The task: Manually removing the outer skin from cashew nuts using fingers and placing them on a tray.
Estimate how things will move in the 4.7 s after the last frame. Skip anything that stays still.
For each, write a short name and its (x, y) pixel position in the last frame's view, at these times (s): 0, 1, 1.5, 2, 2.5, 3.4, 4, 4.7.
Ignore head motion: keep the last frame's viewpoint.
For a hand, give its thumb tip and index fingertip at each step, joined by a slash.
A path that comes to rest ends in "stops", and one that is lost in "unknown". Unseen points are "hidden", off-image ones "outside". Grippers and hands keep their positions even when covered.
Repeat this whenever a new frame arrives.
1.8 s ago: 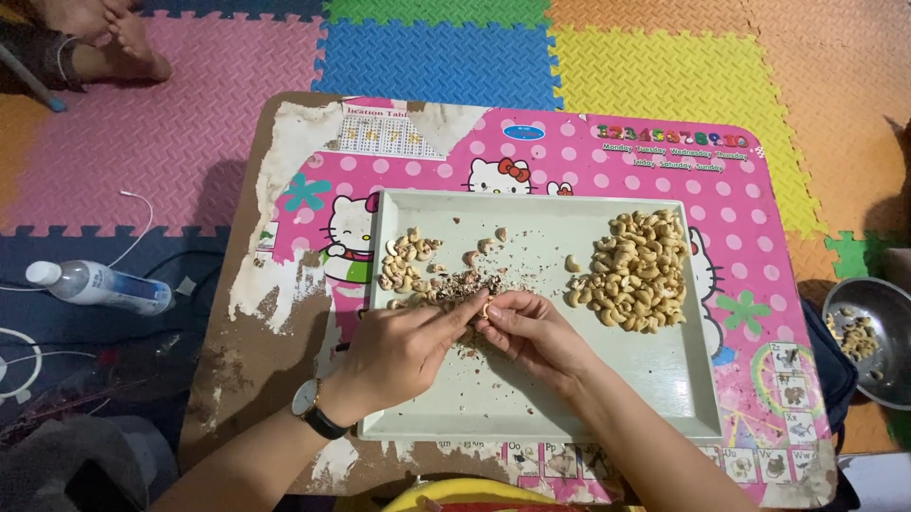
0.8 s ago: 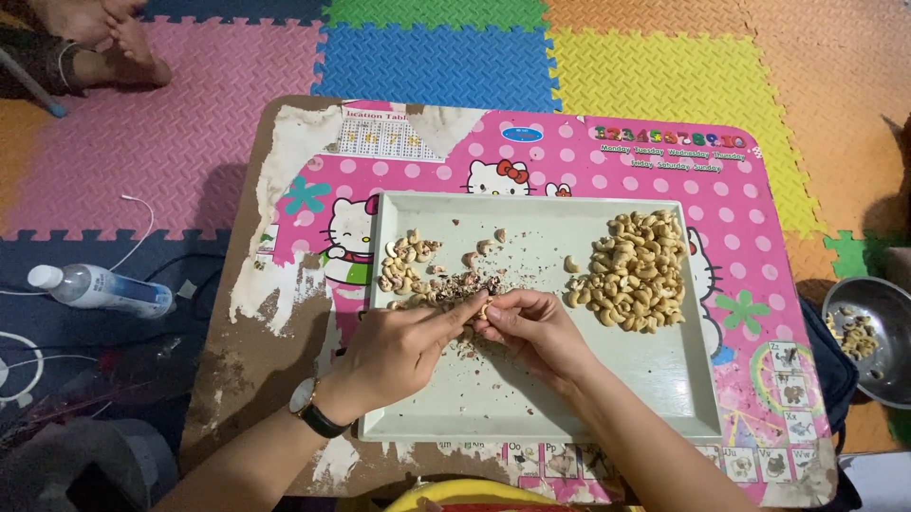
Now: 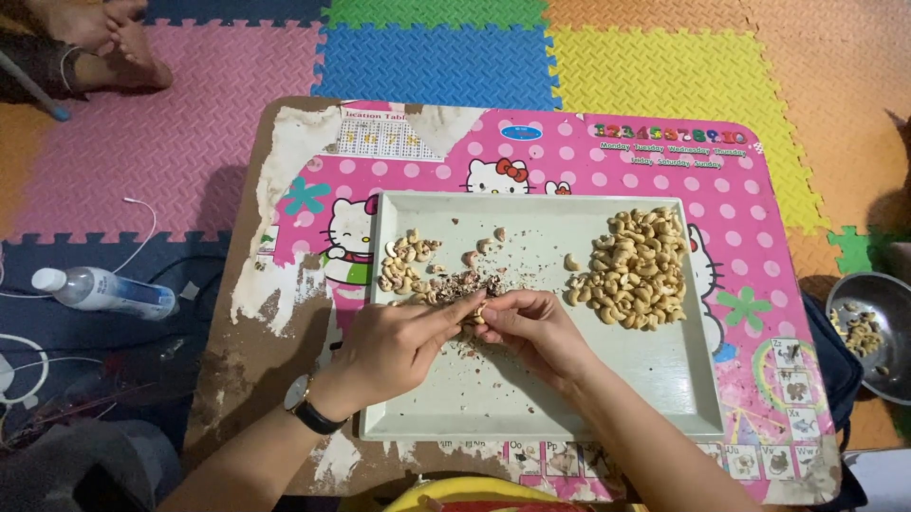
small black-handled knife: hidden hidden hidden hidden (340, 328) (450, 255) hidden hidden
cashew nut: (480, 314) (476, 325) (477, 326) (480, 323) (478, 321) (495, 303) (486, 315) (485, 320)
left hand: (457, 321)/(488, 297) (451, 323)/(483, 305) (450, 324)/(483, 307) (454, 325)/(486, 301) (445, 303)/(481, 289) (429, 262)/(460, 235) (461, 323)/(491, 298) (460, 326)/(492, 307)
right hand: (490, 311)/(485, 309) (488, 321)/(482, 317) (486, 324)/(480, 324) (492, 319)/(483, 318) (487, 320)/(478, 316) (506, 299)/(492, 289) (498, 310)/(488, 312) (493, 315)/(487, 316)

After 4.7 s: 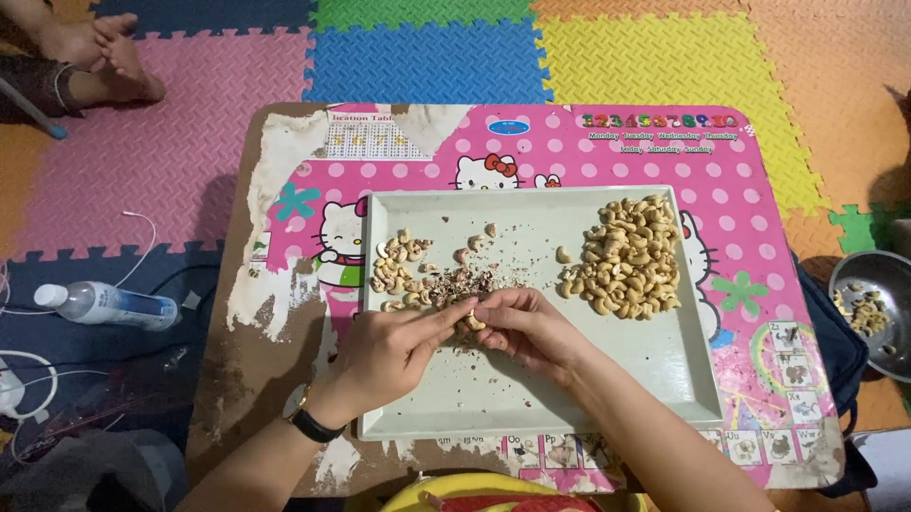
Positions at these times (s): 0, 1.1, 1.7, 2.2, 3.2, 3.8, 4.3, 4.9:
small black-handled knife: hidden hidden hidden (423, 298) (466, 291) (451, 301) stops
cashew nut: (475, 319) (472, 314) (473, 311) (463, 323) hidden hidden hidden (445, 268)
left hand: (446, 326)/(477, 306) (440, 322)/(472, 297) (443, 324)/(473, 296) (433, 302)/(432, 289) (521, 354)/(485, 369) (511, 362)/(472, 381) stops
right hand: (483, 314)/(477, 315) (482, 310)/(473, 310) (485, 310)/(470, 304) (480, 328)/(463, 309) (472, 285)/(444, 274) (395, 320)/(391, 307) (402, 306)/(409, 306) (463, 279)/(455, 266)

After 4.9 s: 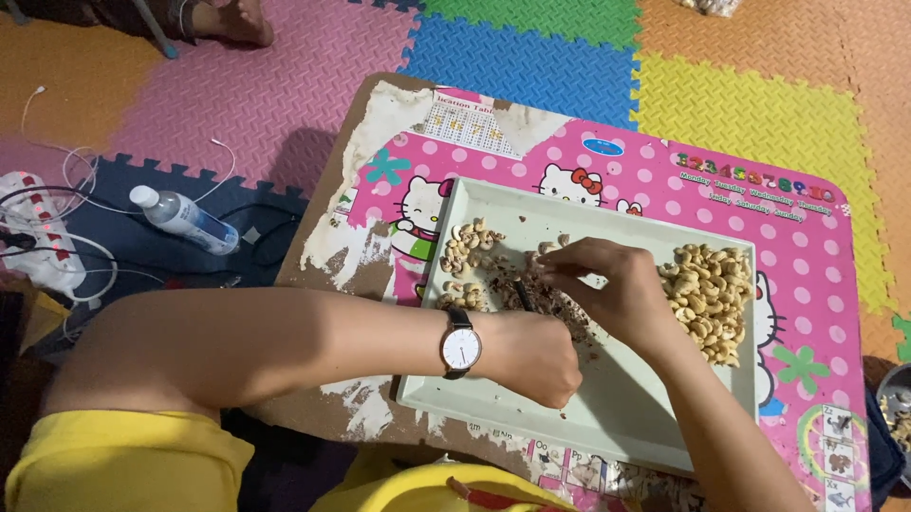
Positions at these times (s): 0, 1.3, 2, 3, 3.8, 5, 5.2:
small black-handled knife: (522, 296) (526, 298) (516, 297) (517, 294) (435, 323) (434, 316) (435, 316)
cashew nut: (537, 263) (609, 288) (605, 288) (608, 285) (560, 313) (557, 320) (556, 320)
left hand: (570, 370)/(531, 375) (572, 366)/(536, 375) (568, 364)/(532, 372) (577, 361)/(543, 365) (545, 317)/(574, 301) (536, 312)/(574, 302) (538, 312)/(571, 304)
right hand: (551, 278)/(548, 264) (611, 297)/(611, 281) (617, 290)/(603, 273) (620, 291)/(608, 275) (569, 316)/(553, 308) (567, 315)/(557, 313) (566, 316)/(556, 315)

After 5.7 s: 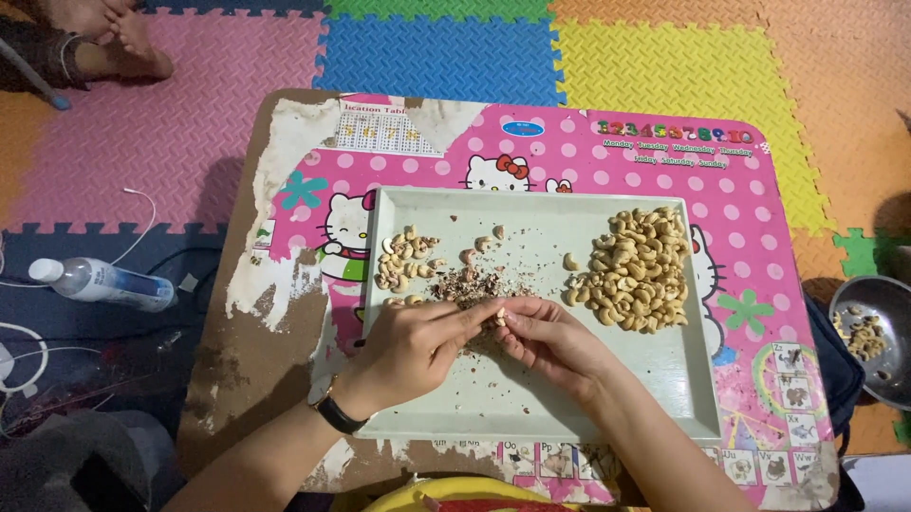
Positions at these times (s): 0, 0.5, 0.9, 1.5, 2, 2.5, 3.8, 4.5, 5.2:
left hand: (473, 324)/(504, 307) (470, 319)/(502, 304) (463, 318)/(502, 299) (464, 314)/(503, 297) (476, 320)/(508, 299) (463, 315)/(503, 298) (467, 314)/(491, 293) (477, 316)/(501, 288) (476, 318)/(503, 292)

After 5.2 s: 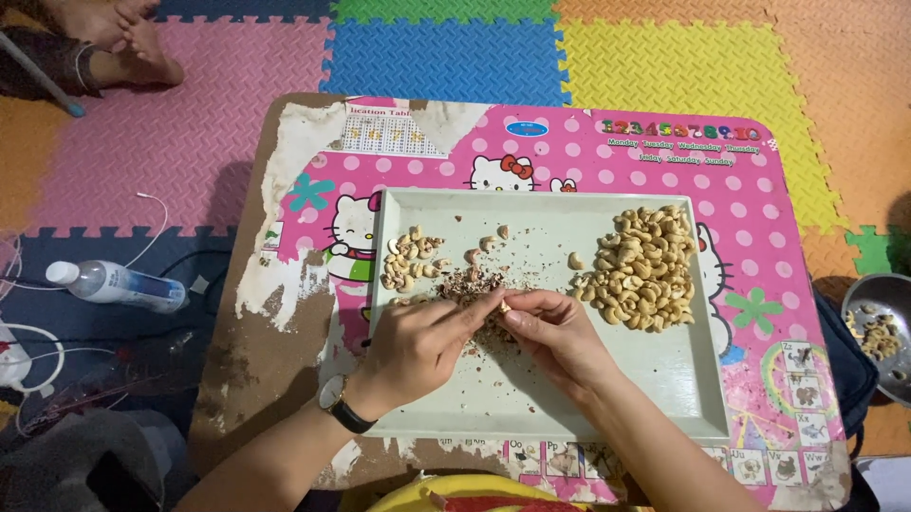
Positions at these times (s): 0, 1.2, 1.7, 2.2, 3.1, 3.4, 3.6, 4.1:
right hand: (512, 317)/(510, 301) (506, 329)/(511, 309) stops

